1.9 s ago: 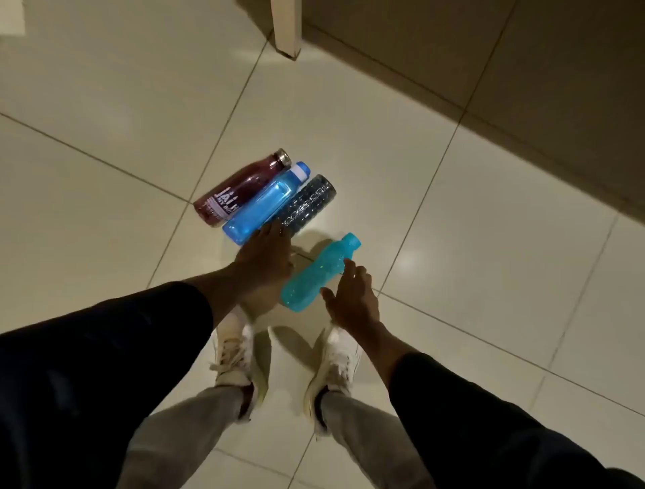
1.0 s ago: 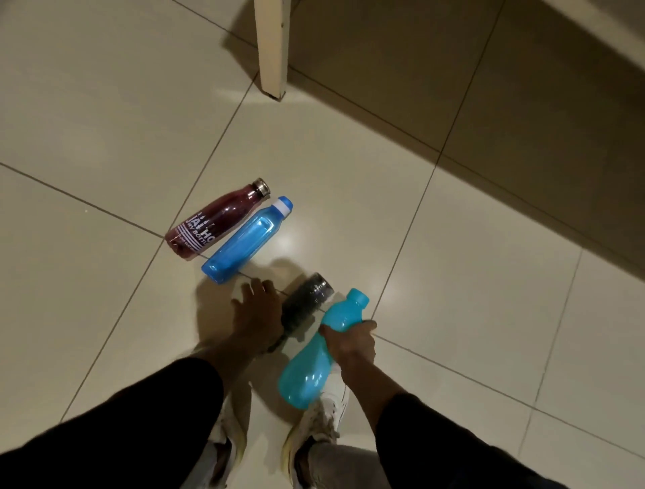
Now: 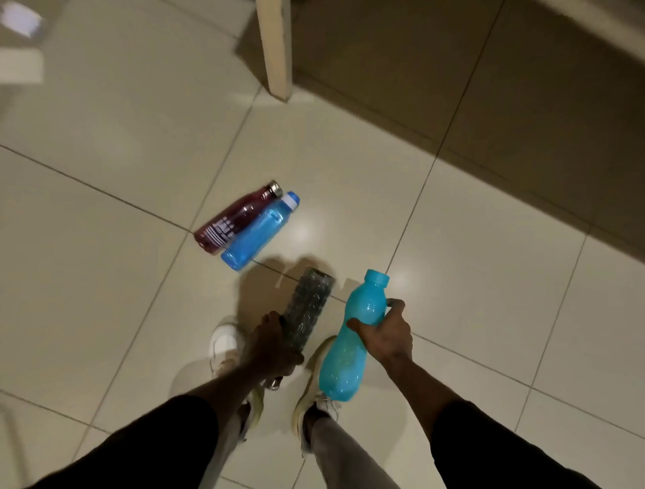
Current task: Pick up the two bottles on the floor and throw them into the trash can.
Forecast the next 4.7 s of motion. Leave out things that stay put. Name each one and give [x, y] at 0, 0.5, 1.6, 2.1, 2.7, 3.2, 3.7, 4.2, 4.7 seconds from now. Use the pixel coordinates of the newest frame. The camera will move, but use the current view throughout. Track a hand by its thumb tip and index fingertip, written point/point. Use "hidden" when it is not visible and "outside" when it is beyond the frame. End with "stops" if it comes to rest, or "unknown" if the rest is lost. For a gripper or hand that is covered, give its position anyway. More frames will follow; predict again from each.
opaque turquoise bottle: [355, 336] [322, 399] hidden outside outside outside outside outside outside
dark grey textured bottle: [300, 321] [72, 435] hidden hidden hidden hidden hidden outside outside
left hand: [303, 362]/[283, 328] outside/[108, 416] unknown
right hand: [347, 320]/[382, 303] [272, 422]/[358, 318] unknown

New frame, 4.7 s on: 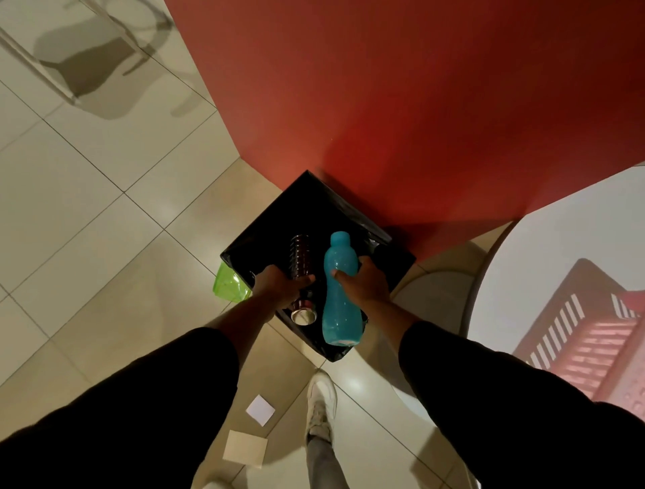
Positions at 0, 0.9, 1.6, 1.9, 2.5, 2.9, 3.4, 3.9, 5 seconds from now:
left hand: [312, 279]/[292, 280] [274, 415]/[260, 347] outside outside outside outside outside outside outside
right hand: [334, 270]/[356, 263] [308, 394]/[346, 351] outside outside outside outside outside outside outside

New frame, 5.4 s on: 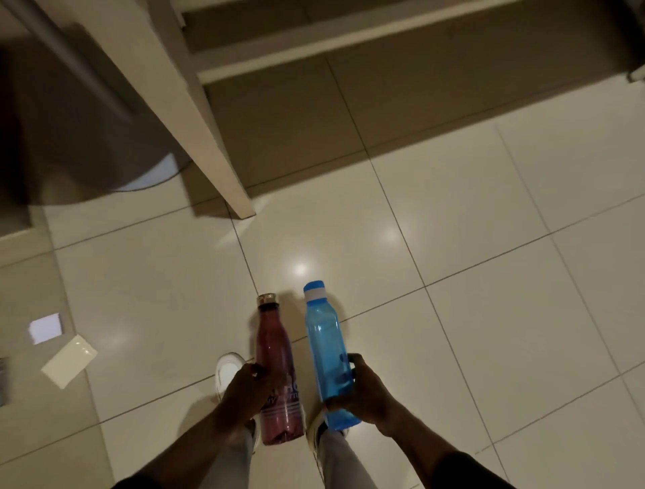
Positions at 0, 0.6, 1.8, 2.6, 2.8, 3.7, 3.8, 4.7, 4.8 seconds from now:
maroon bottle with white lettering: [276, 371] [107, 477] outside outside outside outside outside hidden hidden
blue bottle with white collar: [330, 356] [242, 376] outside outside outside outside outside outside outside
left hand: [289, 379]/[274, 376] outside/[113, 471] outside outside outside outside outside outside outside
right hand: [323, 408]/[339, 359] outside/[242, 396] outside outside outside outside outside outside outside

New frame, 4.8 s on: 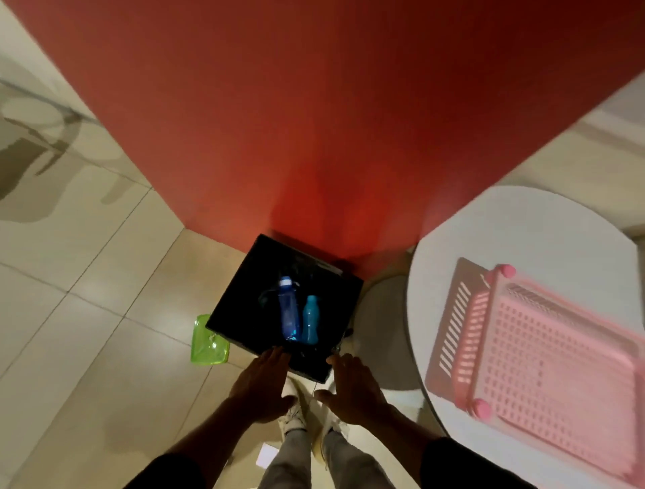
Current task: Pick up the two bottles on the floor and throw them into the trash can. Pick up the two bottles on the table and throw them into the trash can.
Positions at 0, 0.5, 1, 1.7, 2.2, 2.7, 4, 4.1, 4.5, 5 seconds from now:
left hand: [299, 393]/[288, 341] [354, 468]/[364, 389] outside outside outside outside outside outside outside unknown
right hand: [315, 386]/[331, 351] [396, 484]/[421, 444] outside outside outside outside unknown

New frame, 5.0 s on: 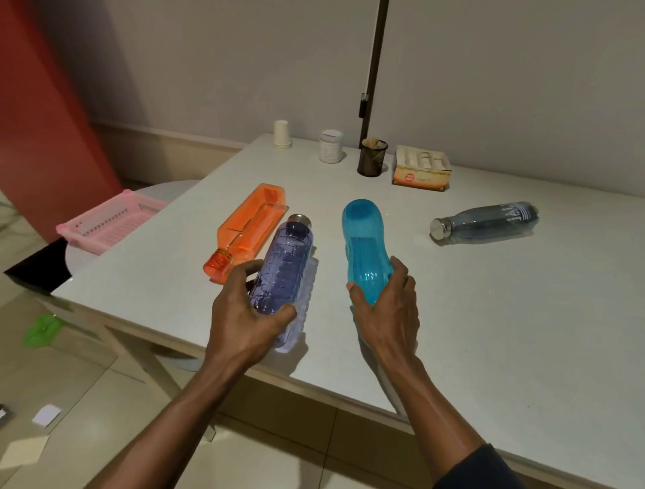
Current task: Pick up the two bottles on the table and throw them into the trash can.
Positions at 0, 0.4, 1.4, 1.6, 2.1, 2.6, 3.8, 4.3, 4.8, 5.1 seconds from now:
purple textured bottle: [281, 268] [206, 266] outside outside outside outside outside [34, 256] [39, 254] hidden
translucent teal bottle with blue cap: [367, 254] [304, 249] outside outside outside outside [73, 282] [110, 296] [101, 298] [101, 298]
left hand: [294, 308]/[265, 263] [212, 317]/[173, 269] outside outside outside outside outside [39, 257]/[29, 259] [48, 256]/[31, 257] [28, 270]/[19, 254]
right hand: [352, 282]/[393, 259] [285, 293]/[326, 252] outside outside outside outside [13, 242]/[39, 236] [47, 256]/[71, 255] [40, 265]/[65, 260] [24, 261]/[52, 255]

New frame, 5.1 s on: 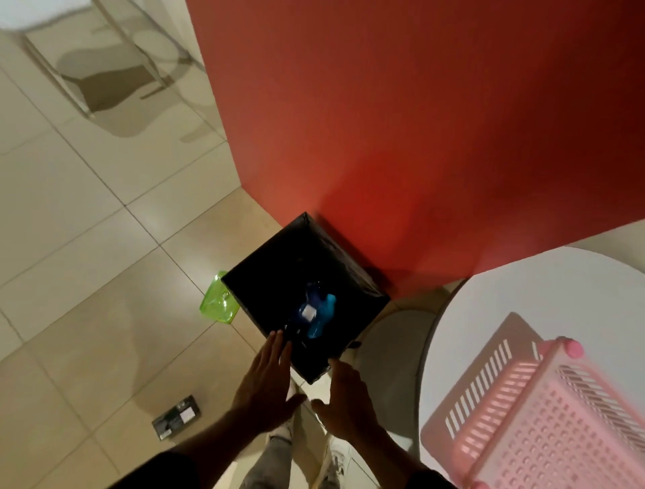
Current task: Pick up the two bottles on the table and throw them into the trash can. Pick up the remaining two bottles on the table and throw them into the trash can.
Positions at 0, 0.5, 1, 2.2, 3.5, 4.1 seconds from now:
left hand: [307, 396]/[286, 337] [300, 470]/[315, 391] outside outside unknown
right hand: [310, 391]/[334, 355] [354, 468]/[383, 429] outside outside unknown

